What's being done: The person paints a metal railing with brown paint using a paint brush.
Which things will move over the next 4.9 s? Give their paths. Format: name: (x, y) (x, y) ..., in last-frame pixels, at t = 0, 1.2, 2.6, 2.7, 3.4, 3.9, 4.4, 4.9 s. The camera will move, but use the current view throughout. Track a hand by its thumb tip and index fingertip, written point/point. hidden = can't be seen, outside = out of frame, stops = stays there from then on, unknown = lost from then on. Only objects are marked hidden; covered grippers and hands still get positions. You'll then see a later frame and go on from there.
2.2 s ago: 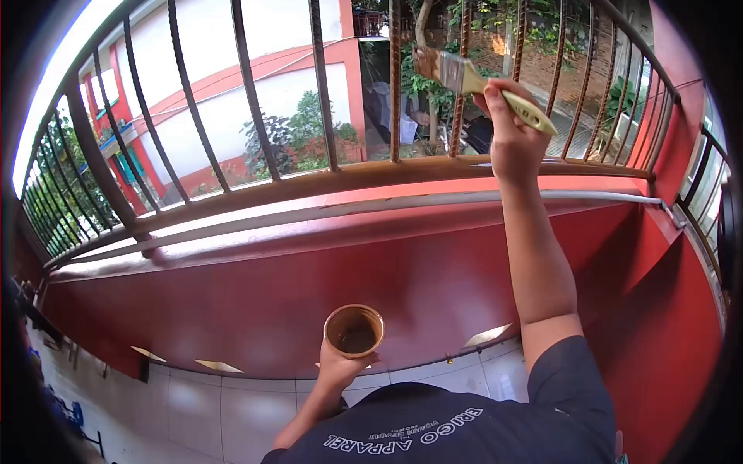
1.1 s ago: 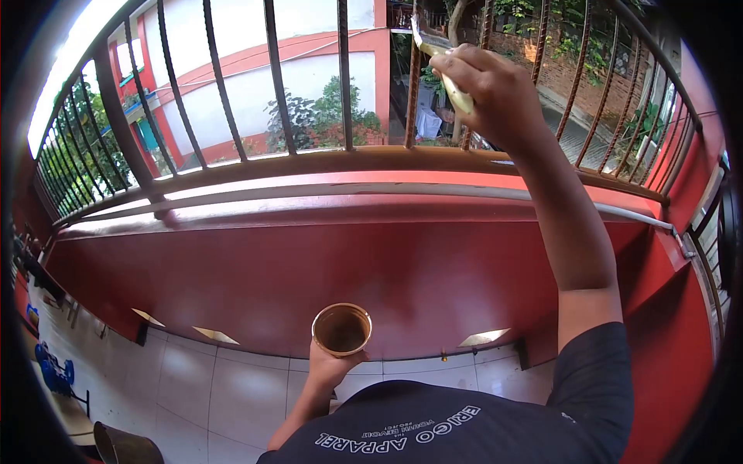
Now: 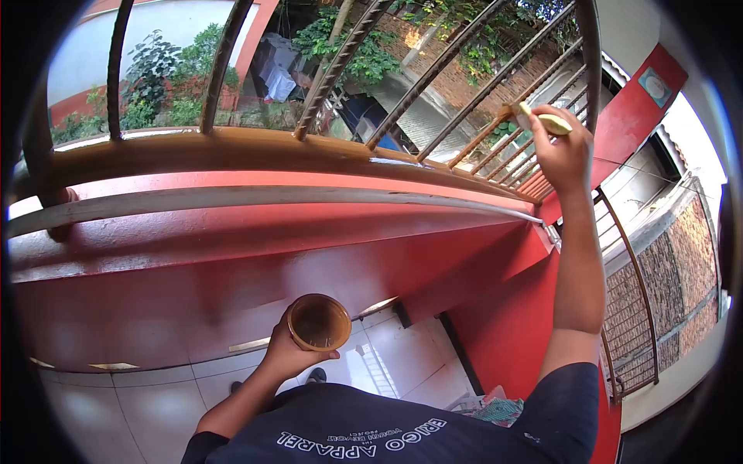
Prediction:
paint brush with pale yellow handle: (531, 118) (574, 133) (507, 186) (513, 189) (505, 230) (507, 147) (505, 181) (503, 145)
cup of brown paint: (318, 324) (330, 328) (357, 314) (351, 315) (342, 324) (331, 328) (312, 332) (313, 332)
left hand: (339, 356)/(315, 304) (355, 359)/(325, 308) (378, 336)/(367, 306) (372, 338)/(361, 308) (367, 347)/(348, 312) (357, 354)/(341, 321) (337, 354)/(325, 321) (339, 355)/(323, 322)
right hand: (535, 120)/(537, 112) (571, 135)/(575, 129) (514, 190)/(513, 185) (514, 193)/(516, 190) (501, 231)/(512, 228) (492, 162)/(508, 157) (506, 192)/(514, 187) (517, 154)/(516, 146)

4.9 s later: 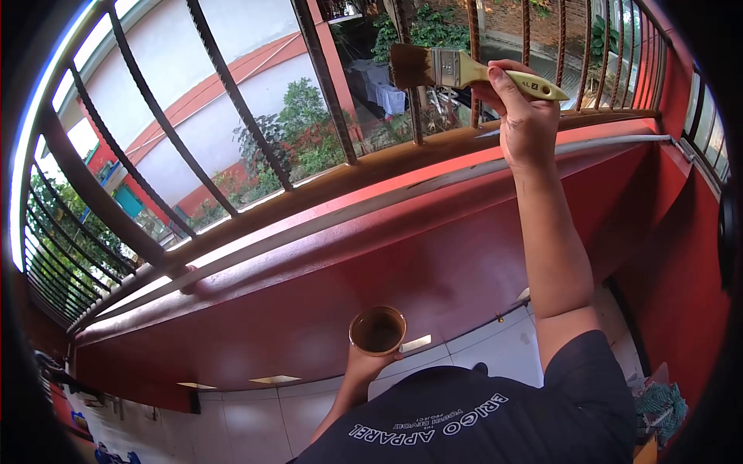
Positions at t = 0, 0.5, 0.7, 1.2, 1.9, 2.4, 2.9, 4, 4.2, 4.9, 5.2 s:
paint brush with pale yellow handle: (471, 73) (471, 62) (451, 161) (458, 149) (444, 146) (492, 91) (407, 138) (487, 116) (500, 27) (459, 297) (414, 319)
cup of brown paint: (377, 331) (378, 329) (381, 330) (383, 329) (380, 325) (384, 326) (374, 337) (410, 334) (424, 334) (428, 317) (419, 331)
left hand: (405, 352)/(389, 322) (408, 349)/(392, 319) (408, 349)/(393, 321) (408, 347)/(393, 318) (409, 348)/(391, 314) (411, 350)/(391, 313) (401, 360)/(383, 325) (442, 349)/(422, 322) (459, 349)/(433, 318) (449, 339)/(416, 295) (431, 347)/(409, 309)
right hand: (495, 71)/(490, 62) (477, 85)/(478, 67) (465, 171)/(455, 160) (471, 158)/(463, 149) (462, 162)/(454, 153) (510, 89)/(508, 84) (409, 153)/(405, 145) (489, 121)/(488, 113) (500, 52)/(501, 36) (470, 290)/(467, 283) (415, 320)/(413, 313)

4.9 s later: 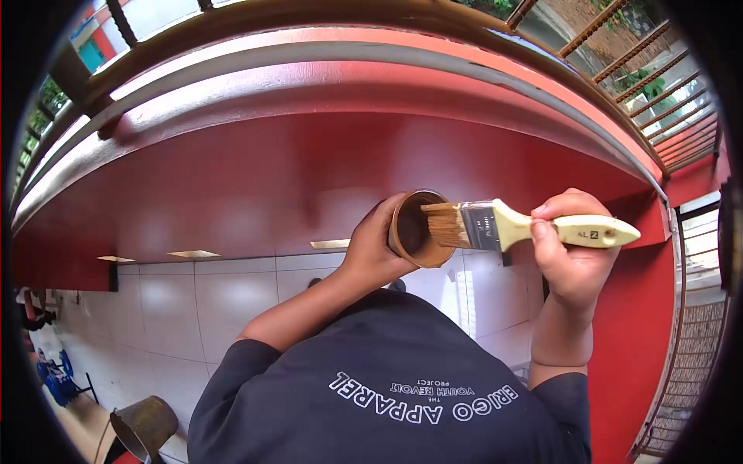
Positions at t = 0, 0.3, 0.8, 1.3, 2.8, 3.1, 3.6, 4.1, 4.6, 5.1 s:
paint brush with pale yellow handle: (520, 227) (428, 231) (461, 230) (481, 253) (592, 172) (605, 18) (624, 44) (572, 26) (605, 39) (583, 3)
cup of brown paint: (421, 229) (402, 241) (399, 241) (426, 225) (395, 223) (368, 208) (363, 199) (367, 193) stops
left hand: (437, 265)/(415, 195) (409, 267)/(397, 209) (396, 262)/(388, 208) (441, 265)/(423, 201) (397, 271)/(407, 186) (347, 259)/(391, 182) (348, 253)/(387, 180) (364, 250)/(392, 177) (359, 251)/(392, 176) (359, 249)/(392, 177)
right hand: (535, 225)/(541, 215) (427, 232)/(430, 221) (473, 223)/(475, 218) (493, 271)/(494, 266) (613, 200)/(612, 187) (634, 46)/(634, 37) (648, 67)/(646, 58) (570, 63)/(573, 40) (620, 51)/(625, 44) (602, 23)/(607, 13)

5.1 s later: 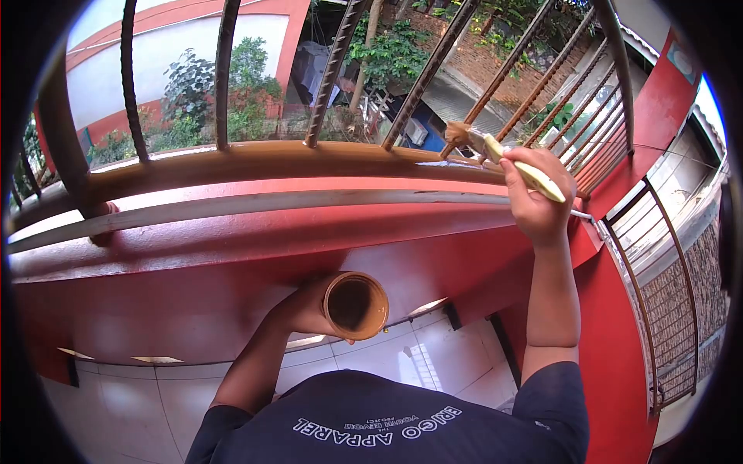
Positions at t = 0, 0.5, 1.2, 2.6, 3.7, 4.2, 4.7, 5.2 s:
paint brush with pale yellow handle: (498, 152) (487, 176) (491, 169) (556, 99) (560, 88) (571, 109) (553, 111) (507, 149)
left hand: (352, 346)/(368, 290) (353, 345)/(368, 287) (356, 345)/(367, 287) (357, 346)/(368, 288) (353, 346)/(366, 287) (349, 347)/(365, 288) (339, 351)/(365, 295) (336, 351)/(362, 293)
right hand: (510, 162)/(514, 157) (493, 202)/(490, 191) (501, 180)/(503, 174) (564, 106)/(565, 99) (575, 90)/(575, 84) (589, 118)/(587, 115) (565, 124)/(567, 122) (518, 154)/(523, 149)

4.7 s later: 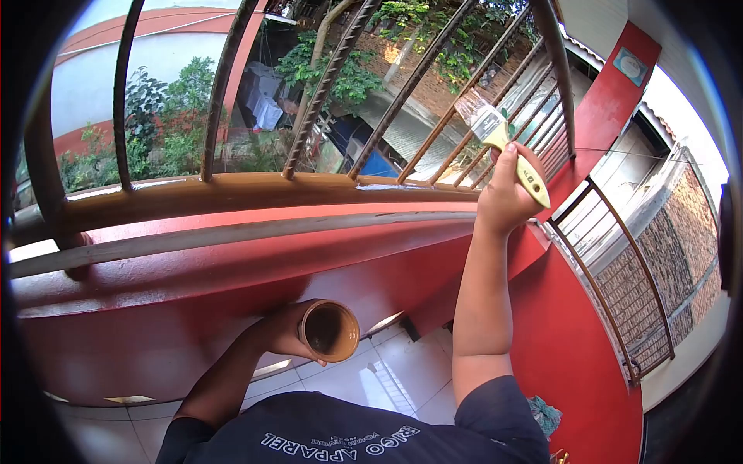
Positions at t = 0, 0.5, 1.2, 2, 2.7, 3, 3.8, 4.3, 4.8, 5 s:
paint brush with pale yellow handle: (500, 139) (461, 174) (477, 168) (555, 100) (529, 130) (529, 128) (526, 116) (494, 155) (515, 140) (545, 108)
cup of brown paint: (329, 332) (328, 332) (344, 323) (367, 300) (361, 306) (358, 309) (362, 315) (364, 311) (359, 306) (355, 304)
left hand: (323, 368)/(340, 313) (321, 368)/(337, 312) (350, 364)/(350, 303) (368, 347)/(374, 279) (354, 353)/(370, 289) (351, 353)/(372, 295) (353, 358)/(376, 302) (356, 356)/(379, 299) (355, 351)/(368, 288) (350, 350)/(364, 287)
right hand: (511, 150)/(513, 147) (471, 178)/(475, 174) (482, 176)/(485, 170) (558, 106)/(565, 101) (542, 134)/(541, 130) (535, 131)/(536, 130) (534, 116)/(536, 116) (497, 163)/(503, 156) (514, 145)/(518, 139) (543, 117)/(549, 113)

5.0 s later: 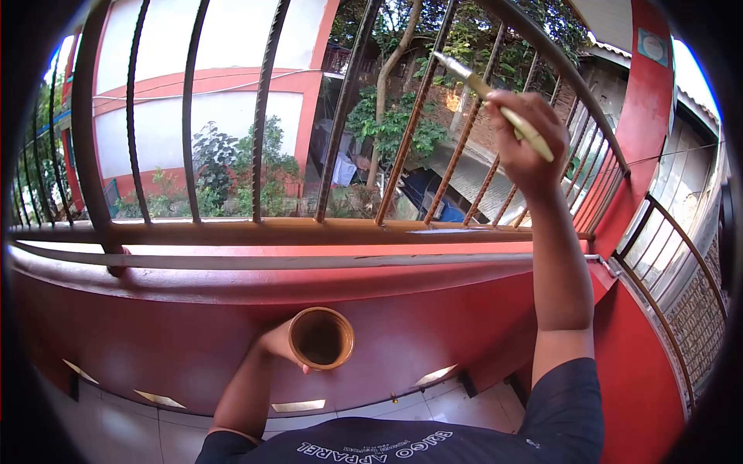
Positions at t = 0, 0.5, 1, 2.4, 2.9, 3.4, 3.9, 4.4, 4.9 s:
paint brush with pale yellow handle: (485, 93) (489, 118) (483, 124) (464, 157) (471, 127) (460, 463) outside outside hidden
cup of brown paint: (320, 339) (315, 337) (288, 360) (311, 375) (268, 384) (232, 405) (284, 451) outside outside
left hand: (305, 380)/(336, 325) (308, 379)/(335, 329) (289, 398)/(304, 346) (321, 411)/(323, 358) (274, 420)/(285, 371) (226, 433)/(249, 396) outside/(303, 445) outside outside
right hand: (491, 106)/(490, 96) (491, 125)/(493, 118) (500, 125)/(498, 119) (466, 165)/(466, 158) (473, 134)/(477, 128) outside/(469, 463) outside outside outside

